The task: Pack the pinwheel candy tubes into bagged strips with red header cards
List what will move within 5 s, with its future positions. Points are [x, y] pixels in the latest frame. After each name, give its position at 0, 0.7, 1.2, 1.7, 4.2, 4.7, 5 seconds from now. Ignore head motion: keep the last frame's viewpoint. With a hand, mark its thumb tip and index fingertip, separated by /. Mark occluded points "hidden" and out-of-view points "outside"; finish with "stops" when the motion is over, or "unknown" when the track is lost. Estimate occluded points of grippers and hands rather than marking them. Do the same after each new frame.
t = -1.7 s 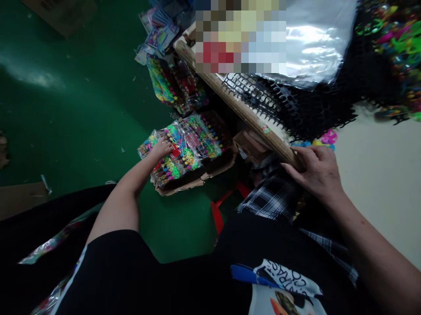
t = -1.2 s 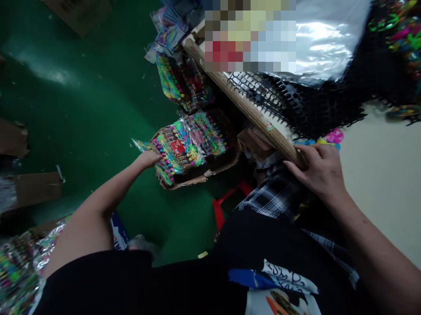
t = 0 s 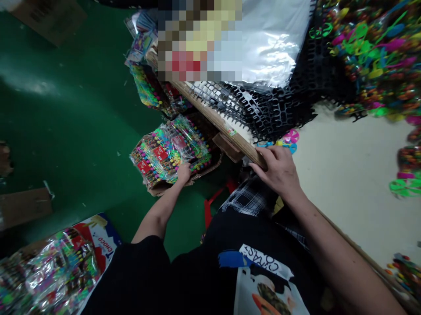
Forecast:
left hand: [187, 169]/[191, 169] [199, 173]/[202, 167] [185, 188]/[188, 180] [173, 161]/[167, 155] outside/[356, 292] [363, 131]/[351, 129] [285, 118]/[283, 110]
right hand: [252, 163]/[253, 149] [252, 163]/[253, 147] [259, 167]/[259, 155] [265, 175]/[268, 164] [292, 204]/[287, 194] outside [377, 214]/[363, 204]

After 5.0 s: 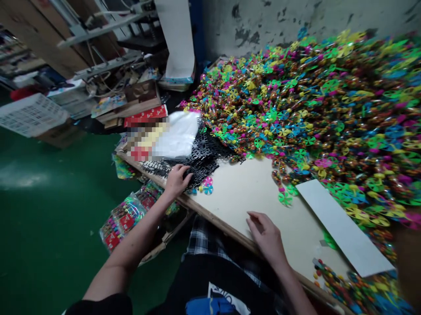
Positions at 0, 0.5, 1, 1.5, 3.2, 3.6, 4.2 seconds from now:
black plastic holder strip: hidden [205, 143] [234, 189] [248, 201] hidden [275, 253] [281, 253]
candy tube with green pinwheel and pink cap: hidden hidden hidden hidden [283, 219] [297, 232] [294, 229]
left hand: [190, 172]/[190, 167] [202, 174]/[195, 159] [212, 172]/[208, 162] [262, 180]/[256, 181] unknown
right hand: [249, 219]/[247, 215] [205, 149]/[210, 144] [237, 203]/[237, 203] [287, 193]/[277, 185] [282, 227]/[281, 218] [285, 228]/[289, 221] [281, 225]/[279, 224]

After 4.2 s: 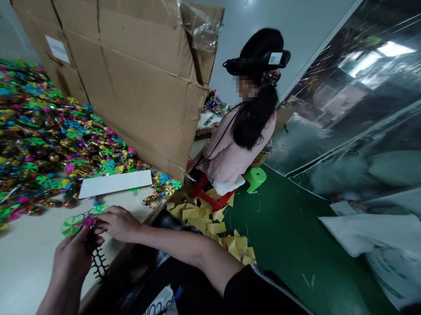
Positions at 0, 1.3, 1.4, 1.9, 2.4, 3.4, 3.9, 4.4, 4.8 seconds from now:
black plastic holder strip: [93, 245] [42, 281] [55, 272] [72, 258] [87, 241] [87, 248] [83, 258] [78, 259] [78, 259]
candy tube with green pinwheel and pink cap: [87, 223] [62, 229] [56, 232] [61, 231] [86, 208] [49, 238] [53, 233] [43, 237] [43, 237]
candy tube with green pinwheel and blue cap: [98, 206] [98, 206] [98, 206] [98, 206] [98, 206] [29, 254] [39, 246] [29, 250] [29, 250]
left hand: [96, 225]/[94, 223] [17, 266]/[20, 261] [29, 262]/[28, 258] [58, 244]/[42, 248] [52, 230]/[50, 225] [41, 251]/[38, 243] [48, 248]/[41, 234] outside unknown
right hand: [91, 229]/[89, 231] [52, 241]/[48, 236] [50, 244]/[44, 242] [62, 236]/[45, 238] [85, 216]/[73, 214] [55, 239]/[37, 243] [55, 239]/[43, 238] [58, 202]/[35, 205] [48, 197]/[36, 199]

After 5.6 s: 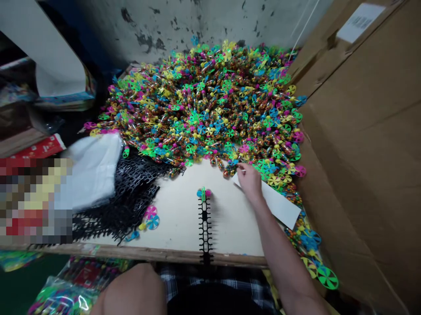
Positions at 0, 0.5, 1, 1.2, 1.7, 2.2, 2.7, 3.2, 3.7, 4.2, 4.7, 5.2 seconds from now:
black plastic holder strip: [205, 230] [205, 230] [205, 230] [205, 230] [205, 230] [201, 244] [213, 236] [206, 237] [216, 237] [214, 236] [201, 225] [201, 225]
candy tube with green pinwheel and pink cap: [208, 193] [208, 193] [208, 193] [208, 193] [208, 193] [206, 191] [214, 189] [216, 188] [218, 186] [217, 186] stops
candy tube with green pinwheel and blue cap: [200, 193] [200, 193] [200, 193] [200, 193] [200, 193] [198, 190] [206, 187] [208, 186] [211, 185] [210, 186] [208, 183] [208, 183]
candy tube with pink pinwheel and yellow cap: hidden [231, 152] [237, 166] [242, 171] [224, 204] [212, 197] [215, 196] [216, 195] [219, 193] [216, 194] [214, 192] [214, 192]
candy tube with blue pinwheel and yellow cap: hidden hidden hidden hidden [177, 180] [192, 202] [199, 200] [203, 197] [206, 197] [207, 195] [205, 190] [205, 190]
right hand: [237, 169]/[232, 166] [229, 154]/[231, 153] [232, 169]/[232, 171] [233, 173]/[232, 174] [221, 210]/[219, 205] [207, 206]/[209, 201] [213, 206]/[214, 200] [214, 205]/[213, 199] [217, 202]/[215, 197] [215, 202]/[213, 197] [221, 199]/[213, 195] [210, 152]/[208, 149]

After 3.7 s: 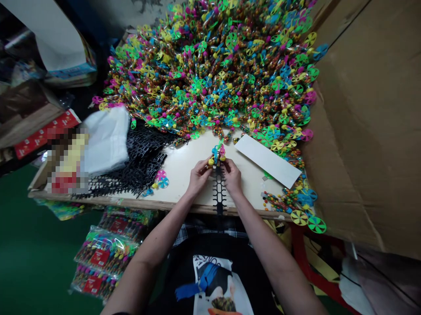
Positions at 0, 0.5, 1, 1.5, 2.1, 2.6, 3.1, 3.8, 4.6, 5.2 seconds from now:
black plastic holder strip: [219, 192] [217, 192] [205, 182] [205, 182] [205, 182] [209, 188] [217, 192] [224, 189] [216, 188] [219, 188]
candy tube with blue pinwheel and yellow cap: [210, 162] [211, 160] [210, 156] [210, 156] [210, 156] [208, 153] [212, 152] [210, 154] [214, 155] [215, 155]
candy tube with green pinwheel and yellow cap: hidden hidden hidden [204, 109] [202, 112] [204, 157] [210, 157] [209, 161] [212, 162] [214, 162]
candy tube with blue pinwheel and yellow cap: hidden hidden hidden hidden [247, 138] [220, 161] [222, 160] stops
left hand: [212, 169]/[213, 158] [212, 166]/[212, 154] [199, 162]/[202, 152] [204, 117]/[210, 119] [202, 116]/[204, 117] [215, 159]/[207, 166] [218, 160]/[213, 164] [212, 166]/[213, 162] [212, 168]/[211, 164] [215, 168]/[216, 163]
right hand: [220, 165]/[219, 161] [218, 165]/[217, 161] [224, 162]/[217, 158] [215, 121]/[213, 118] [245, 144]/[241, 143] [216, 167]/[219, 164] [220, 167]/[222, 166] [221, 165]/[224, 165] [223, 170]/[221, 166] [225, 171]/[222, 165]

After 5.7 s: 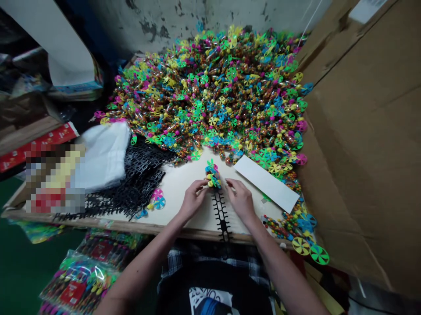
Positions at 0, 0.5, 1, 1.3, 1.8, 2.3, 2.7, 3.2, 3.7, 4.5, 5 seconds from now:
candy tube with blue pinwheel and yellow cap: hidden hidden [180, 170] [206, 191] [207, 190] [210, 190] stops
candy tube with blue pinwheel and yellow cap: hidden hidden [239, 175] [222, 190] stops
candy tube with green pinwheel and pink cap: hidden hidden hidden hidden hidden hidden hidden hidden hidden [196, 192] [183, 188]
candy tube with green pinwheel and pink cap: hidden hidden hidden hidden hidden hidden hidden hidden [232, 147] [232, 200] [232, 199]
left hand: [207, 189]/[211, 184] [203, 142]/[209, 142] [189, 167]/[187, 173] [219, 192]/[214, 196] [213, 193]/[208, 193] [214, 197]/[210, 193] [216, 197]/[212, 194] [201, 161]/[202, 160] [212, 142]/[215, 137] [193, 199]/[198, 187] [191, 193]/[187, 193]
right hand: [229, 185]/[223, 179] [242, 143]/[236, 146] [234, 178]/[233, 174] [221, 194]/[222, 192] [220, 195]/[219, 191] [221, 195]/[221, 191] [222, 195]/[220, 192] [238, 165]/[235, 165] [228, 152]/[231, 147] [226, 204]/[224, 198] [224, 206]/[224, 199]

